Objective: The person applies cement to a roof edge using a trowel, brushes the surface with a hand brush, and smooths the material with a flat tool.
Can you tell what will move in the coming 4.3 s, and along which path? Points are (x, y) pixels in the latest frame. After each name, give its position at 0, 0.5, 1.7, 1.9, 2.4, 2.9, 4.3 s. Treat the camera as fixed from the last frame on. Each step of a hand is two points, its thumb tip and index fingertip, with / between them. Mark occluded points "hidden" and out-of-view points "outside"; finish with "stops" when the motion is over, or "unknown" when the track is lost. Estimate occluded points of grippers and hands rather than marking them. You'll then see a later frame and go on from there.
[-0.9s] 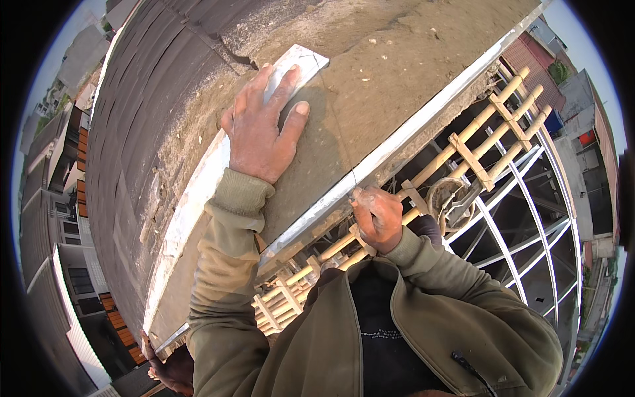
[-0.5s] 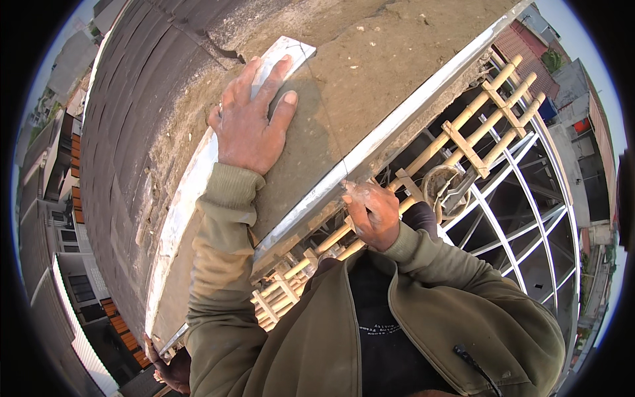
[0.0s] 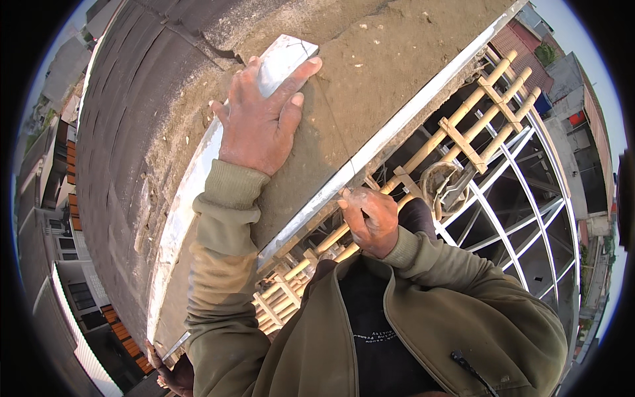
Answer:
left hand: (299, 103)/(311, 73) (298, 103)/(307, 71) (295, 101)/(308, 70) (289, 104)/(302, 71) (289, 103)/(302, 71) (287, 104)/(304, 71) (284, 100)/(295, 67)
right hand: (344, 206)/(344, 198) (354, 194)/(359, 193) (337, 219)/(341, 218) (358, 189)/(363, 186) (357, 192)/(355, 186) (356, 190)/(360, 190) (367, 155)/(368, 163)

